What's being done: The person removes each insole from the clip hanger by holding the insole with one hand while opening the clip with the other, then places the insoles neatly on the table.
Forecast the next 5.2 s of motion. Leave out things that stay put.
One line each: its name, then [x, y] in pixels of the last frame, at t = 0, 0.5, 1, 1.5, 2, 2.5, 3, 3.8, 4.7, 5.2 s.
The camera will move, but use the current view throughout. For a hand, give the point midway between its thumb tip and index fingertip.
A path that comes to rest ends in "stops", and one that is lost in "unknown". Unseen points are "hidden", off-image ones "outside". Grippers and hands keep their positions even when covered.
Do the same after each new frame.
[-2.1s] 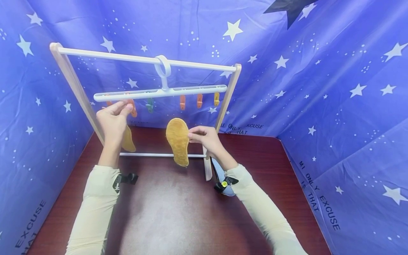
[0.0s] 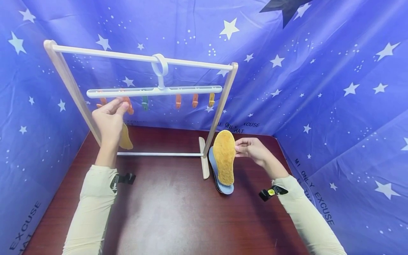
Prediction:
yellow insole: [224, 156] [222, 163] [221, 162] [221, 162] stops
right hand: [239, 148] [236, 153] [233, 151] [233, 151] [233, 150] [231, 151] [232, 150] [231, 152] stops

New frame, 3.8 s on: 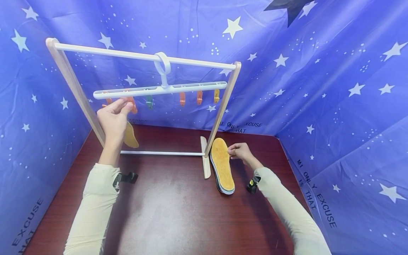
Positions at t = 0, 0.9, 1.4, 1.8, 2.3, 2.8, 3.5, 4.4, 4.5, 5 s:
left hand: [135, 99] [135, 99] [135, 99] [135, 99] [135, 100] [135, 101] [137, 102] [127, 103] [122, 102] [95, 100]
right hand: [233, 151] [233, 153] [233, 154] [233, 154] [233, 154] [233, 155] [233, 155] [234, 136] [235, 131] [234, 110]

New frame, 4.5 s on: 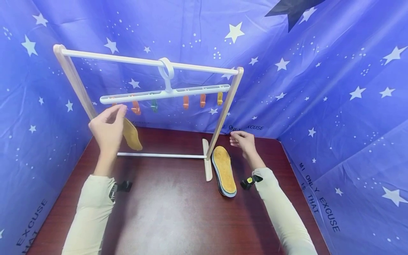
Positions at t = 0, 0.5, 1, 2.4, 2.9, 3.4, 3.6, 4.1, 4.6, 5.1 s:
yellow insole: [130, 133] [130, 133] [130, 133] [130, 133] [116, 141] [118, 141] [118, 142] [120, 144] [122, 144] [123, 144]
left hand: [127, 104] [101, 103] [113, 105] [118, 111] stops
right hand: [237, 133] [235, 112] [195, 115] [147, 129] [140, 131] [138, 133] stops

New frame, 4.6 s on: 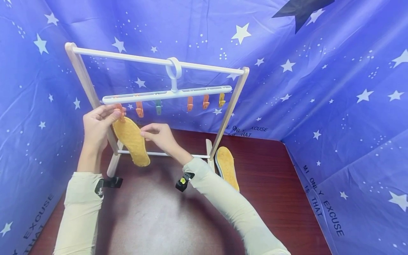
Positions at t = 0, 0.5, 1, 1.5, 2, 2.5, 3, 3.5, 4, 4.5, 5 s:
yellow insole: [132, 140] [132, 140] [133, 140] [132, 141] [134, 141] [134, 142] [135, 143] [135, 143] [137, 143] [139, 145] [141, 146]
right hand: [144, 132] [144, 133] [144, 133] [145, 133] [146, 134] [146, 134] [147, 134] [148, 135] [148, 135] [149, 136] [151, 137]

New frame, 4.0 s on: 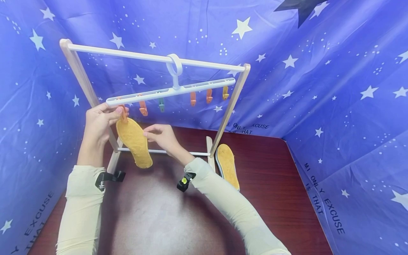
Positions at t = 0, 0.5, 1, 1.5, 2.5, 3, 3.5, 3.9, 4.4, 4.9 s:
yellow insole: [135, 142] [137, 144] [139, 145] [144, 145] [155, 144] [167, 144] [185, 142] [204, 140] [221, 141] [232, 146]
left hand: [128, 106] [127, 105] [127, 104] [127, 105] [122, 102] stops
right hand: [147, 133] [149, 134] [151, 135] [156, 136] [170, 136] [183, 136] [201, 134] [220, 132] [238, 134] [248, 139]

